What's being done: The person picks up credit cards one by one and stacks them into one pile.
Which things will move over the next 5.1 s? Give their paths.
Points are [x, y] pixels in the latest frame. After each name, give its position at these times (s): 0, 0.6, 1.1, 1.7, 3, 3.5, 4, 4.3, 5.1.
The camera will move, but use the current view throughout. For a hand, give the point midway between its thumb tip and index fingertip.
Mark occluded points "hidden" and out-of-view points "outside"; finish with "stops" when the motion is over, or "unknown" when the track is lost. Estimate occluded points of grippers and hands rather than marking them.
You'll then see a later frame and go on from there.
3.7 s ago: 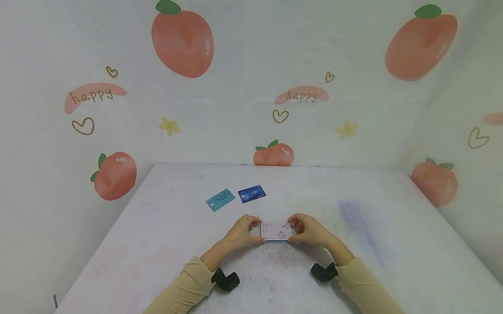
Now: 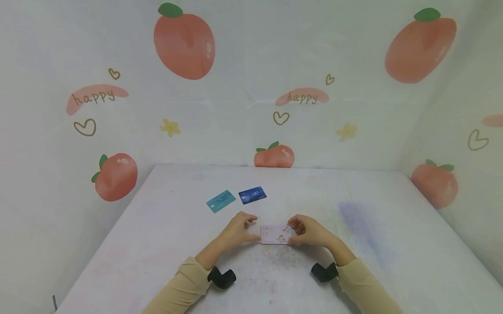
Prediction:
left hand: [257, 231] [246, 220] [240, 212] [239, 204] [240, 199] stops
right hand: [287, 235] [285, 222] [278, 209] [270, 200] [262, 198] [262, 198] [262, 198] [263, 198] [264, 192]

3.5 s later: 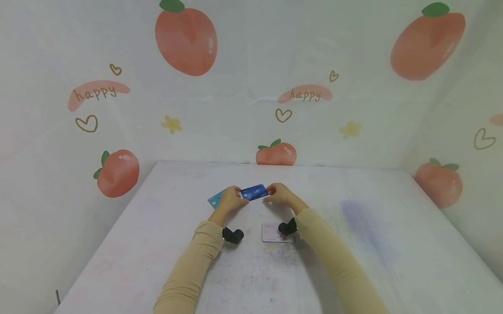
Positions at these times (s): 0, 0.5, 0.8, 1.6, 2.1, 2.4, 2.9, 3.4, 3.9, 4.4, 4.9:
dark blue VIP card: [254, 193] [255, 192] [254, 192] [256, 190] [256, 192] [257, 193] [259, 194] [260, 195] [261, 197] stops
right hand: [263, 196] [264, 196] [264, 196] [266, 190] [267, 192] [268, 192] [269, 194] [270, 195] [272, 197] stops

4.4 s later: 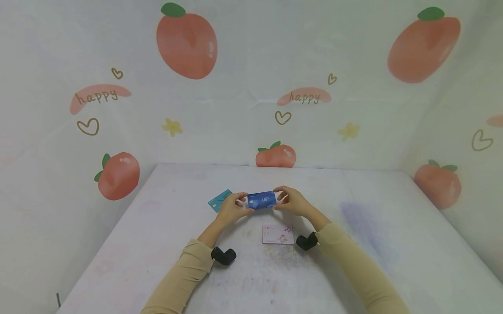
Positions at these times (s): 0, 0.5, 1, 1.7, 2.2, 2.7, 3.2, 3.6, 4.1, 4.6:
dark blue VIP card: [262, 200] [263, 201] [264, 203] [265, 205] [265, 206] [266, 208] [267, 209] [269, 210] [271, 213] [272, 214]
left hand: [248, 203] [249, 204] [249, 206] [251, 208] [251, 209] [252, 211] [254, 212] [255, 213] [256, 215] [258, 217]
right hand: [271, 201] [273, 202] [274, 204] [275, 206] [276, 207] [277, 209] [278, 211] [280, 212] [281, 214] [283, 217]

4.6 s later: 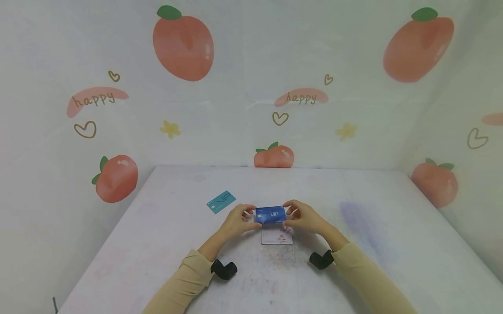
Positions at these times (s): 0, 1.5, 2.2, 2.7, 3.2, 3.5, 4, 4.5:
dark blue VIP card: [270, 215] [273, 222] [275, 226] [275, 229] [276, 232] stops
left hand: [256, 218] [259, 226] [261, 229] [261, 232] [262, 234] stops
right hand: [281, 217] [284, 225] [286, 228] [287, 232] [288, 234] stops

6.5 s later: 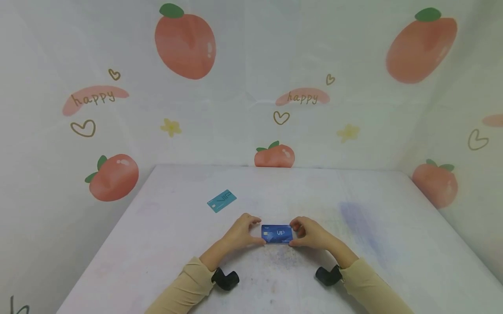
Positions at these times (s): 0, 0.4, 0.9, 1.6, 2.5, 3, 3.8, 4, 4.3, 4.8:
left hand: [261, 234] [255, 229] [244, 220] [221, 209] [208, 208] stops
right hand: [288, 237] [287, 233] [274, 220] [254, 206] [234, 200] [231, 202] [230, 202] [228, 204] [227, 202] [230, 200]

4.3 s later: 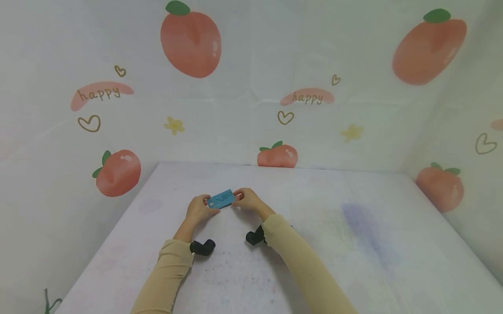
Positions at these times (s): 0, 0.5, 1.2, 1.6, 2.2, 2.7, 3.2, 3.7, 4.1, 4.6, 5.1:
teal VIP card: [222, 200] [222, 200] [230, 200] [236, 200] [243, 200] [251, 202] [259, 205] [264, 209] [269, 214] [274, 220] [277, 226]
left hand: [210, 204] [212, 206] [219, 204] [224, 204] [229, 204] [236, 205] [243, 208] [250, 212] [254, 216] [260, 223] [263, 229]
right hand: [228, 201] [231, 199] [238, 198] [245, 198] [252, 199] [260, 202] [268, 206] [275, 210] [280, 215] [285, 222] [288, 228]

